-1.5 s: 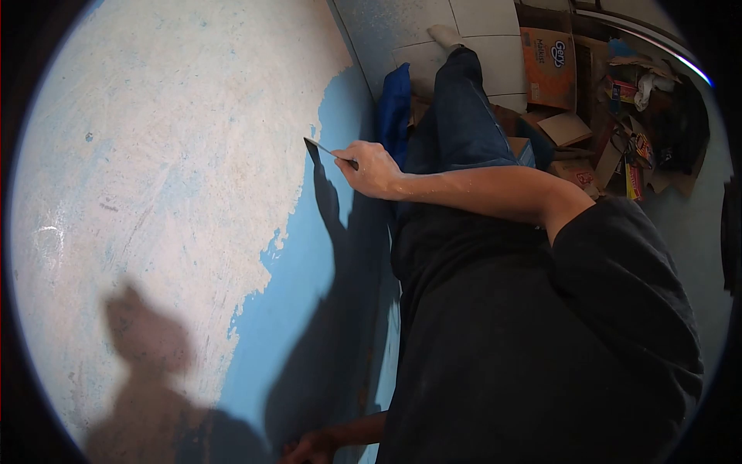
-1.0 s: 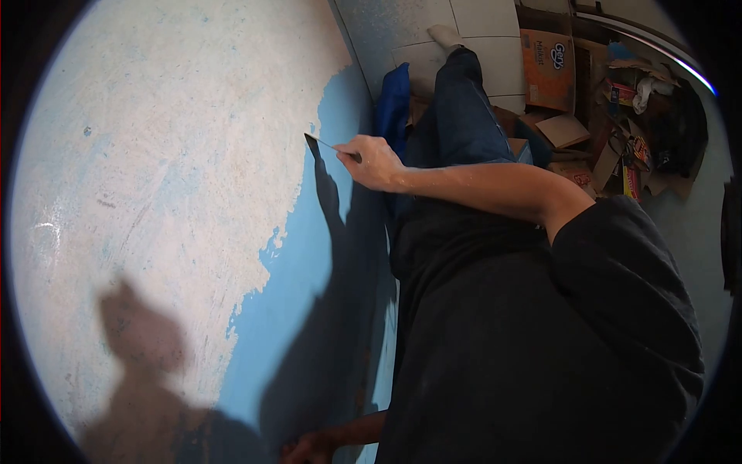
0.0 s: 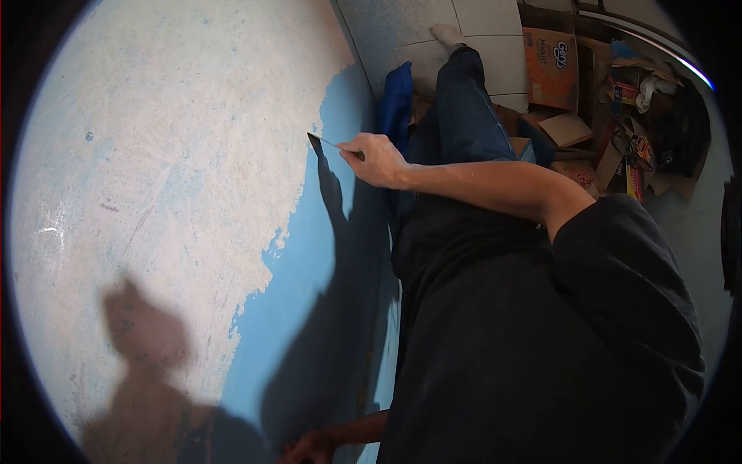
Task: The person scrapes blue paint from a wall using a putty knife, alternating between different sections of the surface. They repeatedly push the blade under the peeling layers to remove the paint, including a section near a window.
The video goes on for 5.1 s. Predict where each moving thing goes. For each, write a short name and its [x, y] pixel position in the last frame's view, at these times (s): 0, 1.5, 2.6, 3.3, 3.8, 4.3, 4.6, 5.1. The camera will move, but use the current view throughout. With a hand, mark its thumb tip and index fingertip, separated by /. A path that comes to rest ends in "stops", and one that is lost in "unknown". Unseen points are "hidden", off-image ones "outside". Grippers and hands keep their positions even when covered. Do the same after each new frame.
metal putty knife with black handle: [334, 145] [332, 128] [531, 62] [550, 51] [588, 73] [482, 49] [311, 337] [193, 414]
right hand: [346, 153]/[339, 149] [344, 138]/[338, 133] [532, 66]/[532, 66] [560, 56]/[552, 49] [590, 87]/[589, 79] [506, 71]/[470, 30] [374, 348]/[275, 315] [231, 409]/[180, 419]

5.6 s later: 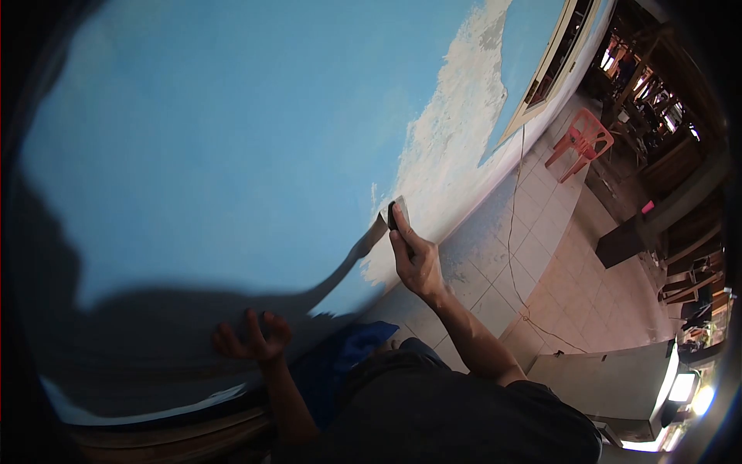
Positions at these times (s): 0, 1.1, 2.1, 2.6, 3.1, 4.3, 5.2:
metal putty knife with black handle: [397, 218] [391, 218] [420, 249] [436, 258] [404, 228] [399, 222] [422, 221]
left hand: [264, 316]/[246, 308] [267, 313]/[248, 310] [211, 240]/[194, 203] unknown
right hand: [393, 232]/[396, 201] [387, 231]/[392, 197] [419, 267]/[441, 214] [442, 282]/[436, 250] [418, 245]/[409, 214] [410, 238]/[403, 207] [433, 236]/[421, 218]

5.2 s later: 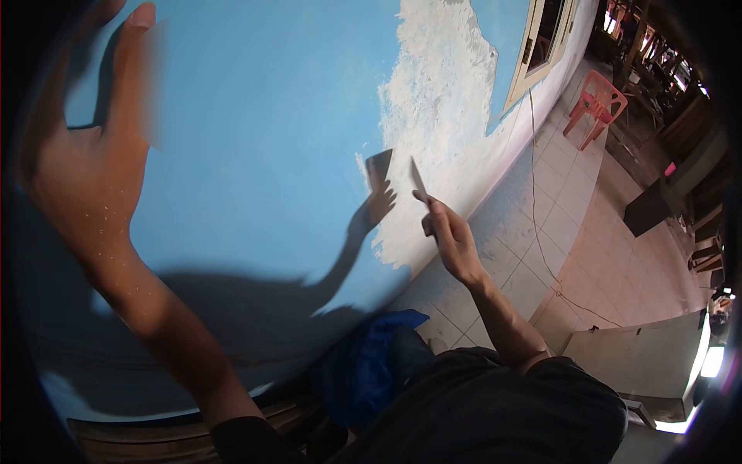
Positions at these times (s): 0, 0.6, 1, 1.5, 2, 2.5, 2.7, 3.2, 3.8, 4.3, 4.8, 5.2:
metal putty knife with black handle: [422, 193] [395, 187] [396, 187] [393, 186] [382, 184] [387, 195] [377, 168] [392, 182] [393, 151] [394, 169] stops
left hand: [122, 35]/[112, 18] [110, 49]/[115, 8] unknown
right hand: [434, 206]/[422, 190] [399, 190]/[397, 201] [395, 186]/[391, 211] [396, 184]/[389, 201] [389, 186]/[380, 203] [389, 195]/[379, 210] [376, 170]/[375, 197] [384, 171]/[385, 197] [393, 148]/[394, 176] [392, 166]/[387, 193] [396, 171]/[396, 200] [396, 168]/[399, 200]

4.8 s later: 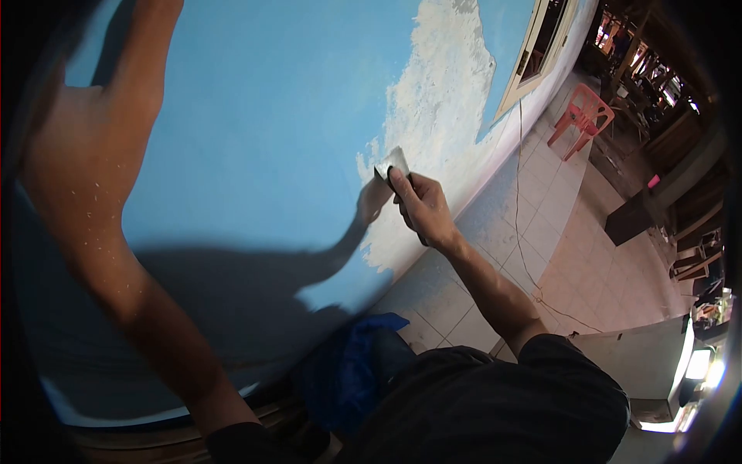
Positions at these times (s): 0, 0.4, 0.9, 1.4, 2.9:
metal putty knife with black handle: [395, 174] [397, 170] [389, 139] [414, 154] [383, 190]
right hand: [394, 172]/[391, 202] [395, 169]/[395, 201] [394, 138]/[381, 173] [418, 155]/[403, 177] [399, 222]/[387, 202]

